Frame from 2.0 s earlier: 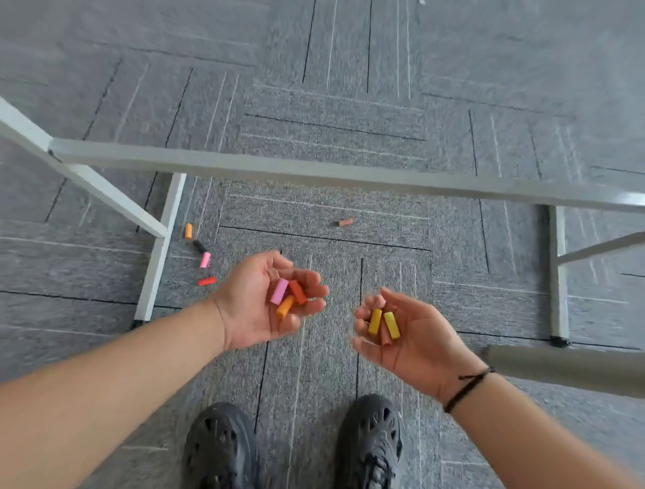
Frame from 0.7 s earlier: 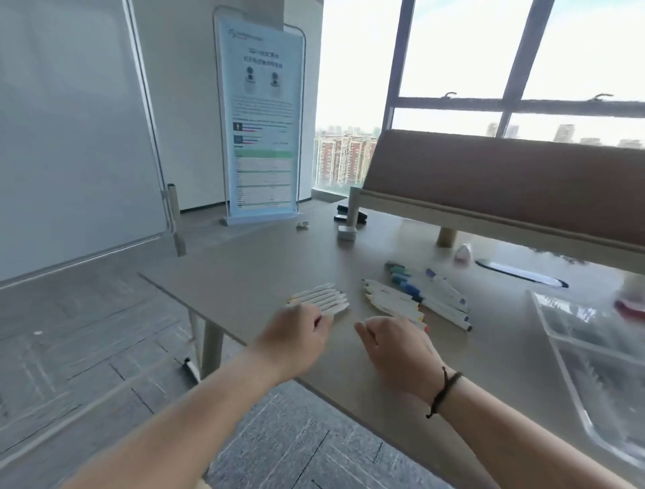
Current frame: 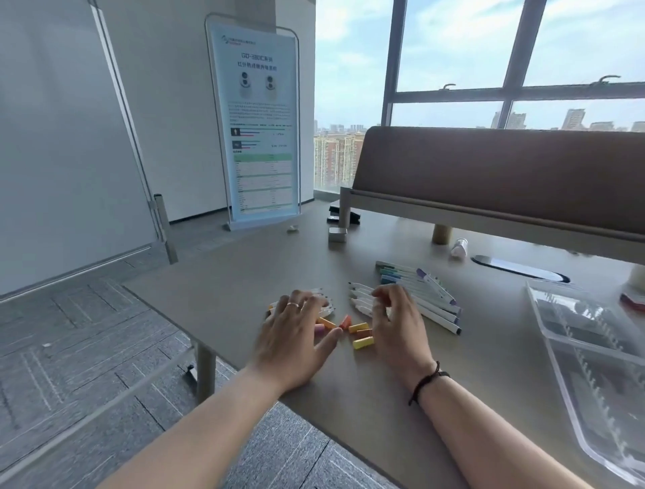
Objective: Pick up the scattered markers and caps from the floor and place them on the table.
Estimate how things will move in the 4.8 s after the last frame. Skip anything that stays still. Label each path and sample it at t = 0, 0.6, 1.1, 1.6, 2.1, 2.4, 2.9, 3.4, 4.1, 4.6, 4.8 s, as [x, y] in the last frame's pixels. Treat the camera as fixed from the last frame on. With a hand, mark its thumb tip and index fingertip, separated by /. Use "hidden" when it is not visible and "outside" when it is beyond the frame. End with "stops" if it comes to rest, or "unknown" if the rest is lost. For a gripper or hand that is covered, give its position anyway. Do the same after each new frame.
left hand: [340, 330]/[326, 306] [52, 383]/[32, 403] outside outside outside outside outside outside outside outside outside
right hand: [376, 302]/[371, 296] [89, 396]/[96, 385] outside outside outside outside outside outside outside outside outside

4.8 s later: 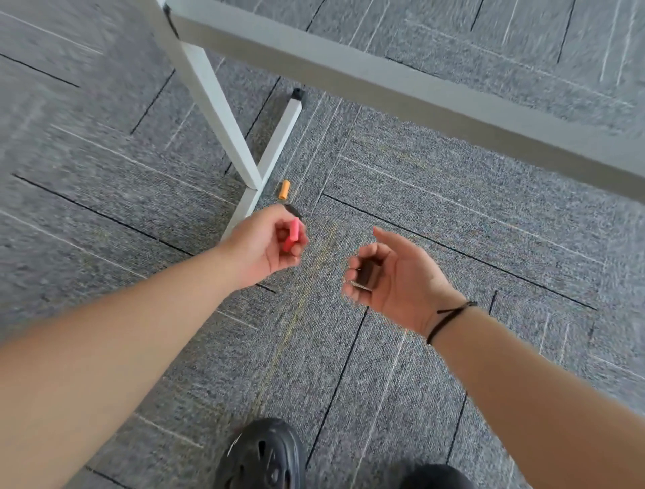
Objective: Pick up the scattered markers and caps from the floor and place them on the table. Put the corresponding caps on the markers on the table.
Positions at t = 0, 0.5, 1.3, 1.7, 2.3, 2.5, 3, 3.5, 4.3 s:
red cap: [287, 245] [231, 257] hidden hidden [330, 278] [410, 392] hidden hidden hidden
hot pink cap: [294, 231] [231, 234] hidden hidden [344, 268] [451, 385] hidden hidden hidden
tan orange cap: [284, 190] [284, 190] hidden hidden [359, 268] [489, 390] hidden hidden hidden
black cap: [293, 211] [293, 211] [351, 235] [387, 253] [466, 331] hidden hidden hidden hidden
light brown cap: [374, 276] hidden hidden hidden [491, 369] hidden hidden hidden hidden
left hand: [297, 231]/[299, 234] [239, 209]/[259, 228] [265, 199]/[279, 185] [273, 202]/[279, 189] [357, 236]/[395, 255] [477, 290]/[625, 382] unknown
right hand: [368, 233]/[362, 256] [289, 214]/[302, 210] [344, 235]/[346, 243] [381, 250]/[380, 259] [464, 355]/[441, 342] unknown

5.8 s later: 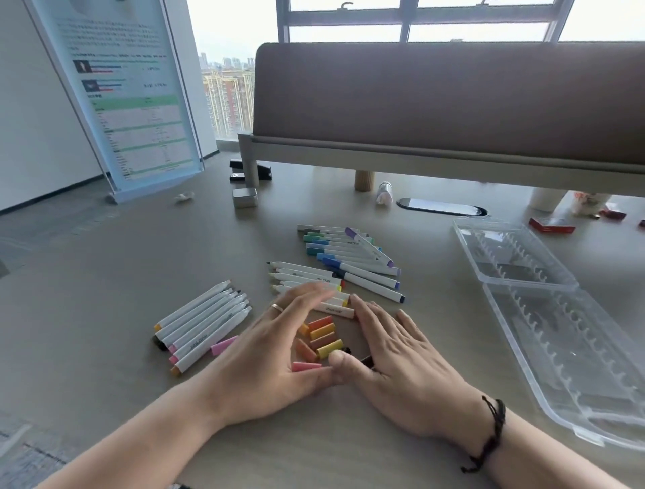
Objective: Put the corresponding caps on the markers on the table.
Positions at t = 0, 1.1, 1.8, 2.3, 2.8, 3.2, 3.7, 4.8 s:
black cap: hidden [352, 323] [355, 319] [367, 280] [352, 254] [331, 307] [316, 308] [347, 287]
white marker with black tip: [192, 321] [245, 307] [257, 296] [253, 304] [256, 301] [250, 296] [257, 246] [303, 284]
white marker with light brown tip: hidden [252, 292] hidden hidden hidden hidden [241, 284] [241, 284]
white marker with light pink tip: [209, 332] [261, 302] stops
white marker with tan tip: [212, 341] [277, 304] [275, 324] stops
bunch of blue, green and purple markers: [351, 259] [351, 259] [351, 259] [346, 251] [352, 238] stops
left hand: [351, 380]/[342, 286] [296, 235]/[289, 239] [275, 270]/[261, 270] [277, 285]/[258, 278] [279, 276]/[261, 274] [263, 272]/[241, 279] [262, 235]/[260, 254] [313, 297]/[314, 284]
right hand: [333, 351]/[348, 287] [327, 334]/[344, 323] [343, 322]/[346, 320] [362, 281]/[360, 281] [350, 252]/[348, 255] [320, 306]/[326, 308] [304, 307]/[308, 308] [348, 295]/[340, 286]

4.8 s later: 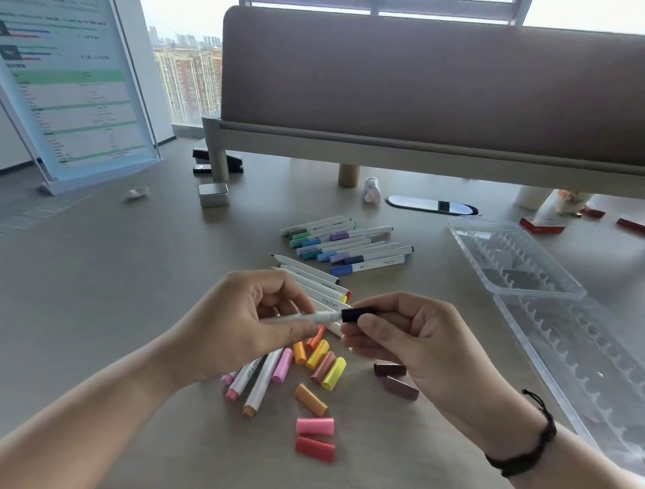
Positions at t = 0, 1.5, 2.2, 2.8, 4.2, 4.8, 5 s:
black cap: [358, 315] hidden [378, 329] stops
dark brown cap: [390, 369] [390, 369] [390, 369] [378, 367] [388, 300] [387, 304] [393, 302]
white marker with black tip: [307, 319] [400, 288] [386, 304] stops
white marker with dark brown tip: [306, 268] [306, 268] [306, 268] [318, 273] [331, 290] stops
left hand: [321, 334]/[320, 316] [266, 271]/[269, 272] [275, 281]/[282, 280] [328, 261]/[340, 260] [308, 303]/[316, 286] [311, 308]/[326, 296] [309, 307]/[325, 286]
right hand: [360, 325]/[349, 314] [407, 302]/[408, 302] [384, 352]/[388, 362] [374, 374]/[375, 358] [387, 320]/[374, 305] [393, 320]/[377, 310] [379, 324]/[372, 306]

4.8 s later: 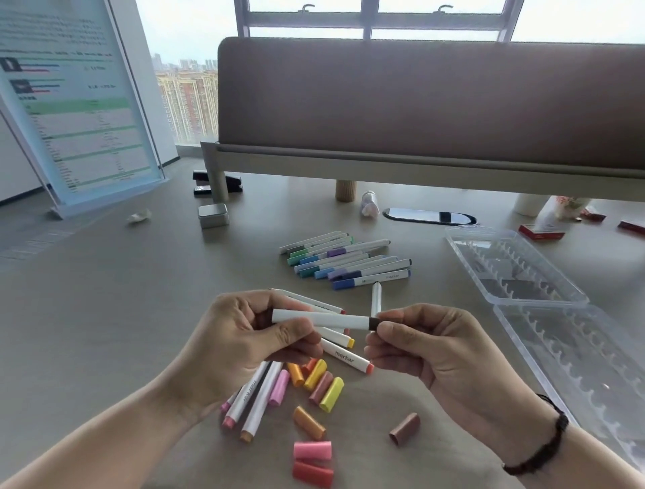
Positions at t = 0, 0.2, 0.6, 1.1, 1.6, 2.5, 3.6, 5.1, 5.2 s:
dark brown cap: [379, 324] [384, 322] hidden hidden hidden [420, 322] stops
light brown cap: [405, 429] [405, 429] [405, 429] [405, 429] [405, 429] [371, 387] [374, 323] hidden hidden
white marker with dark brown tip: [324, 320] [325, 316] [384, 286] [406, 308] [409, 300] [415, 289] stops
white marker with light brown tip: [221, 370] [221, 370] [221, 370] [221, 370] [221, 370] [219, 358] [296, 334] [378, 301] [398, 293]
left hand: [304, 330]/[319, 317] [303, 328]/[317, 307] [292, 320]/[296, 294] [264, 286]/[273, 281] [252, 276]/[265, 271] [259, 319]/[243, 324] [308, 332]/[308, 326] [283, 298]/[285, 298] [264, 283]/[268, 283]
right hand: [385, 340]/[371, 330] [372, 344]/[365, 326] [405, 302]/[411, 300] [403, 325]/[419, 336] [403, 332]/[406, 330] [358, 404]/[360, 390] [377, 341]/[365, 324] [399, 312]/[406, 315] [416, 303]/[427, 309]

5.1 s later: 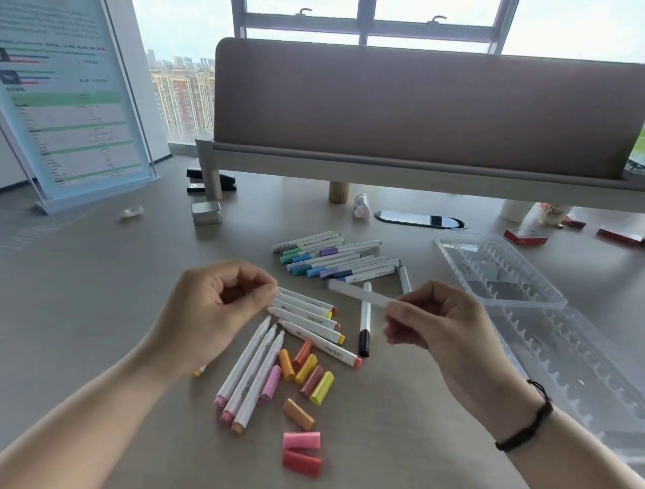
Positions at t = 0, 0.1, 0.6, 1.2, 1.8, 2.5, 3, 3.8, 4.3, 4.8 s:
dusty rose cap: [312, 381] [312, 381] [312, 381] [312, 381] [312, 381] [312, 381] [310, 380] [272, 287] [267, 291] [257, 304]
white marker with light brown tip: [368, 296] [388, 290] [380, 299] stops
white marker with dusty rose tip: [305, 315] [305, 315] [305, 315] [305, 315] [305, 315] [313, 322] [324, 303] [322, 300] [323, 305] [323, 309]
left hand: [276, 293]/[278, 293] [257, 278]/[261, 278] [272, 293]/[275, 298] [270, 293]/[274, 296] [297, 341]/[305, 329] [319, 401]/[328, 371] [308, 397]/[318, 362] [276, 301]/[269, 279] [280, 309]/[280, 288] [292, 314]/[297, 313]
right hand: [388, 309]/[394, 311] [405, 300]/[415, 306] [358, 342]/[364, 347] [345, 356]/[352, 361] [337, 362]/[340, 361] [346, 332]/[345, 332] [361, 317]/[359, 320] [360, 318]/[358, 319] [363, 318]/[358, 313] [359, 338]/[345, 321]

